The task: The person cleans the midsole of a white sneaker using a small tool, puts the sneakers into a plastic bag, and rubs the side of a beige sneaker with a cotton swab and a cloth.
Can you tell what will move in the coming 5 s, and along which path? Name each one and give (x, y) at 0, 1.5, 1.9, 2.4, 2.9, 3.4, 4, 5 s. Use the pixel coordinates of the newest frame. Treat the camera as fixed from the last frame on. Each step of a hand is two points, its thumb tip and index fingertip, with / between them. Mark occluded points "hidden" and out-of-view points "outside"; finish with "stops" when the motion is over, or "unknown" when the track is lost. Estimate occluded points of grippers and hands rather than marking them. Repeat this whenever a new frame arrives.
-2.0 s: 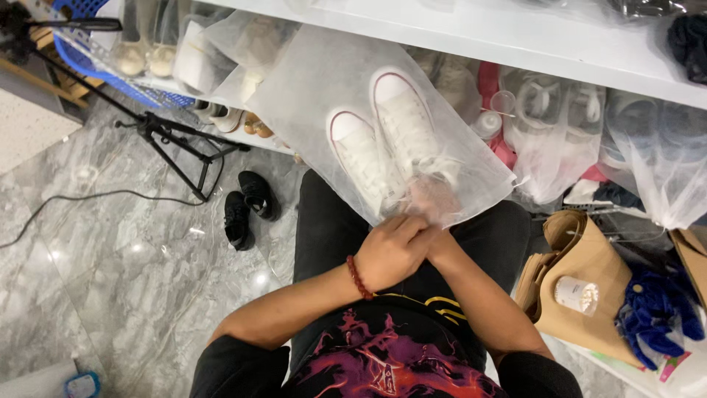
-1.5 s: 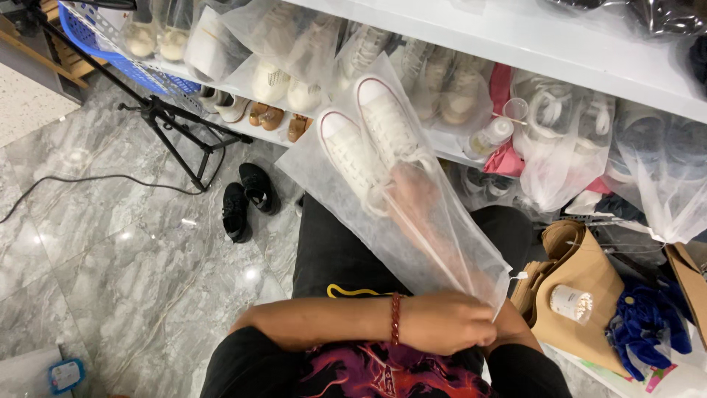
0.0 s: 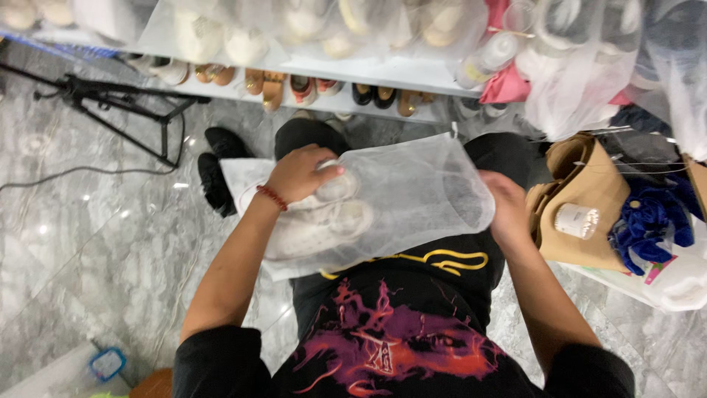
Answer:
pair of white canvas sneakers: (315, 216) (337, 205) (337, 205) (337, 205) (337, 205) (335, 213) (325, 211) (324, 215)
translucent drawstring shoe bag: (359, 207) (379, 207) (377, 206) (381, 210) (351, 216) (335, 219) (330, 209) (330, 214)
left hand: (343, 170)/(335, 163) (440, 152)/(437, 155) (454, 156)/(458, 147) (469, 167)/(474, 153) (450, 193)/(448, 199) (465, 258)/(441, 251) (492, 269)/(494, 259) (525, 277)/(524, 257)
right hand: (478, 175)/(467, 174) (467, 160)/(474, 129) (468, 147)/(466, 144) (498, 110)/(492, 114) outside/(698, 36) (609, 133)/(611, 136) (436, 207)/(409, 191) (485, 260)/(461, 257)

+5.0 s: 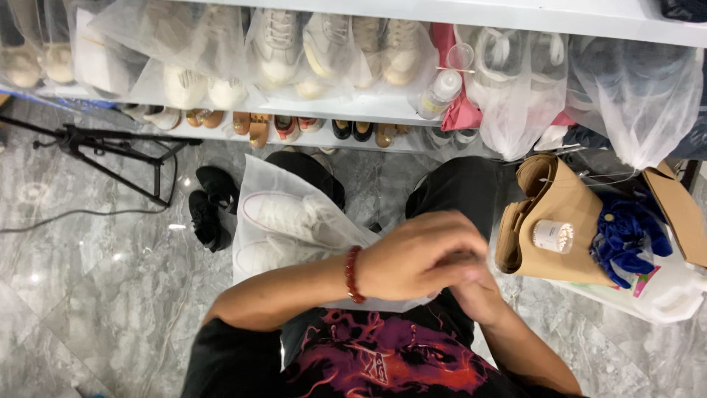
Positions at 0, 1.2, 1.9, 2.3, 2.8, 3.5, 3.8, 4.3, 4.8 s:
pair of white canvas sneakers: (289, 232) (287, 238) (313, 236) (352, 180) (411, 60) (536, 95) (587, 130) (550, 235) (532, 221)
translucent drawstring shoe bag: (304, 234) (309, 245) (327, 245) (362, 202) (404, 100) (525, 148) (579, 172) (548, 259) (529, 251)
translucent drawstring shoe bag: (389, 55) (389, 55) (389, 55) (389, 55) (389, 55) (389, 55) (389, 55) (389, 55) (407, 72)
beige sneaker with gray stripes and paper tag: (402, 52) (402, 52) (402, 52) (402, 52) (402, 52) (402, 52) (402, 52) (402, 52) (431, 70)
beige sneaker with gray stripes: (368, 52) (368, 52) (368, 52) (368, 52) (368, 52) (368, 52) (368, 52) (368, 52) (392, 70)
left hand: (474, 275)/(473, 258) (384, 291)/(389, 272) (426, 315)/(413, 309) (438, 338)/(435, 329) (341, 183)/(327, 160) (360, 31)/(346, 19) (355, 31)/(341, 22) (348, 14)/(333, 10) outside
right hand: (454, 268)/(434, 269) (430, 288)/(425, 284) (362, 252)/(359, 287) (399, 246)/(381, 228) (422, 96)/(413, 96) (554, 165)/(536, 150) (592, 246)/(585, 214) (550, 351)/(560, 317) (538, 322)/(532, 288)

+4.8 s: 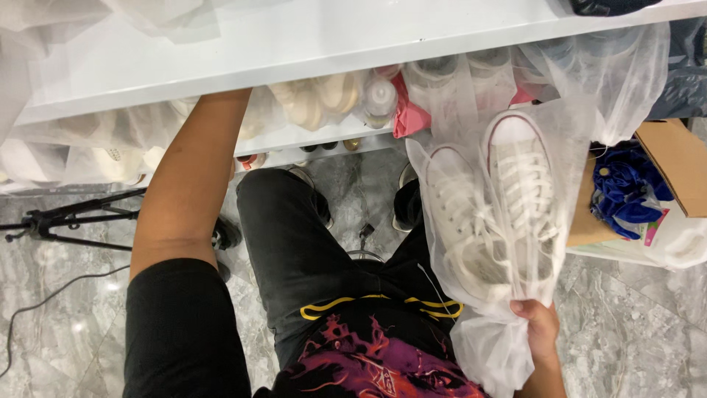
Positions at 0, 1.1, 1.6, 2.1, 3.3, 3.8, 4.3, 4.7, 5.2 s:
pair of white canvas sneakers: (494, 210) (336, 125) (348, 68) (358, 66) (310, 81) stops
translucent drawstring shoe bag: (499, 238) (342, 160) (338, 88) (347, 87) (311, 113) stops
translucent drawstring shoe bag: (315, 99) (212, 268) (247, 251) (257, 241) (292, 292) (293, 293) (293, 284) (279, 295) (299, 283)
beige sneaker with gray stripes and paper tag: (337, 93) (234, 261) (266, 249) (274, 237) (284, 265) (285, 264) stops
beige sneaker with gray stripes: (298, 103) (203, 283) (254, 274) (265, 267) (290, 326) (289, 320) stops
left hand: (248, 11)/(236, 5) (193, 244)/(189, 234) (245, 231)/(231, 228) (262, 222)/(205, 217) (266, 269)/(258, 252) (281, 269)/(267, 238) (265, 233)/(266, 228) (261, 216)/(263, 210) (258, 225)/(260, 219)
right hand: (520, 307)/(514, 268) (371, 191)/(363, 191) (357, 69)/(350, 66) (369, 74)/(361, 67) (346, 244)/(353, 224) (374, 250)/(379, 244) (387, 254)/(379, 243) (371, 310)/(367, 305) (381, 261)/(371, 246)

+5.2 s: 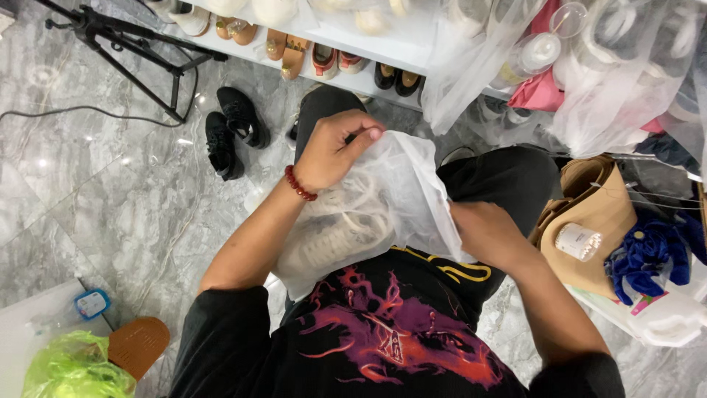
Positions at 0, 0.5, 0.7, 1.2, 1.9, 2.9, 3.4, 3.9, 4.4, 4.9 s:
translucent drawstring shoe bag: (370, 212) (354, 212) (357, 211) (360, 215) (354, 222) (340, 212) (303, 216) (325, 241) stops
beige sneaker with gray stripes and paper tag: (342, 193) (319, 199) (319, 203) (323, 206) (315, 209) (551, 155) (449, 136) (338, 177) (347, 146) (346, 150)
beige sneaker with gray stripes: (335, 240) (331, 247) (331, 248) (330, 253) (322, 254) (536, 209) (431, 211) (320, 229) (336, 229) (330, 236)
left hand: (376, 133)/(378, 128) (248, 204)/(246, 195) (242, 214)/(235, 203) (245, 221)/(249, 215) (249, 232)/(263, 237) (229, 219)/(221, 221) (378, 266)/(383, 232) (285, 227)/(261, 205) (291, 222)/(287, 204) (340, 179)/(306, 132)
right hand: (446, 230)/(441, 212) (406, 214)/(403, 178) (436, 203)/(445, 161) (405, 206)/(396, 195) (365, 219)/(346, 202) (603, 206)/(600, 194) (530, 205)/(520, 181) (373, 208)/(374, 198) (391, 184)/(400, 172) (399, 192)/(401, 185)

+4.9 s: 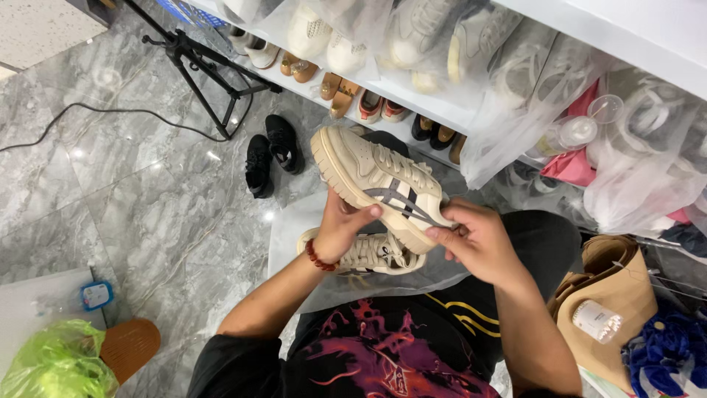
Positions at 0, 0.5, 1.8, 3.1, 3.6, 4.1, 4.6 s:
beige sneaker with gray stripes and paper tag: (381, 186) (387, 176) (414, 241) (349, 180) (350, 212) (351, 220) (351, 237)
cotton swab: hidden hidden hidden (606, 123) (608, 116) (610, 109) (642, 136)
left hand: (381, 208)/(355, 162) (388, 212)/(345, 146) (408, 274)/(401, 203) (328, 174)/(363, 134) (315, 191)/(361, 159) (304, 194)/(371, 171) (310, 194)/(392, 192)
right hand: (431, 231)/(433, 226) (485, 210)/(479, 205) (422, 314)/(442, 251) (542, 232)/(540, 228) (598, 118)/(596, 115) (624, 113)/(626, 100) (638, 135)/(627, 131)

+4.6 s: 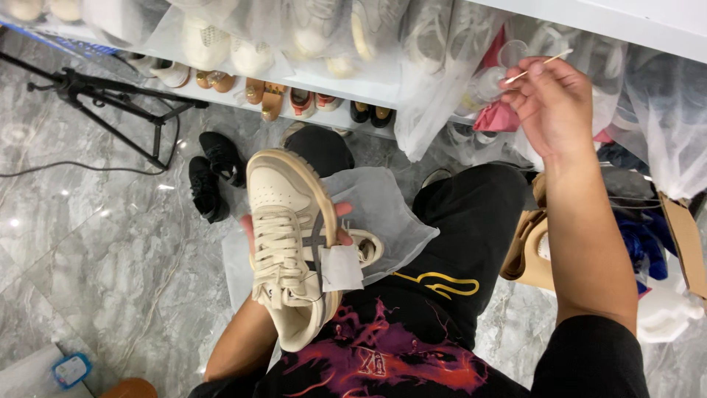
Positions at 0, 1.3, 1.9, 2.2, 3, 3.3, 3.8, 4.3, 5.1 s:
beige sneaker with gray stripes and paper tag: (291, 245) (300, 246) (307, 205) (295, 198) (271, 201) (262, 197) (281, 193) (287, 195) (314, 232)
cotton swab: (538, 66) (457, 208) (411, 255) (412, 264) (385, 250) (323, 343) (325, 322) (331, 338) (384, 278)
left hand: (234, 216)/(321, 188) (275, 243)/(346, 219) (250, 185)/(329, 158) (237, 186)/(312, 151) (212, 205)/(286, 145) (204, 212)/(267, 144) (225, 201)/(291, 145) (230, 203)/(296, 148) (253, 208)/(308, 170)
right hand: (537, 66)/(526, 64) (460, 213)/(456, 218) (424, 249)/(407, 258) (420, 262)/(411, 262) (393, 257)/(382, 260) (334, 339)/(336, 320) (333, 323)/(338, 303) (340, 338)/(347, 322) (393, 276)/(384, 281)

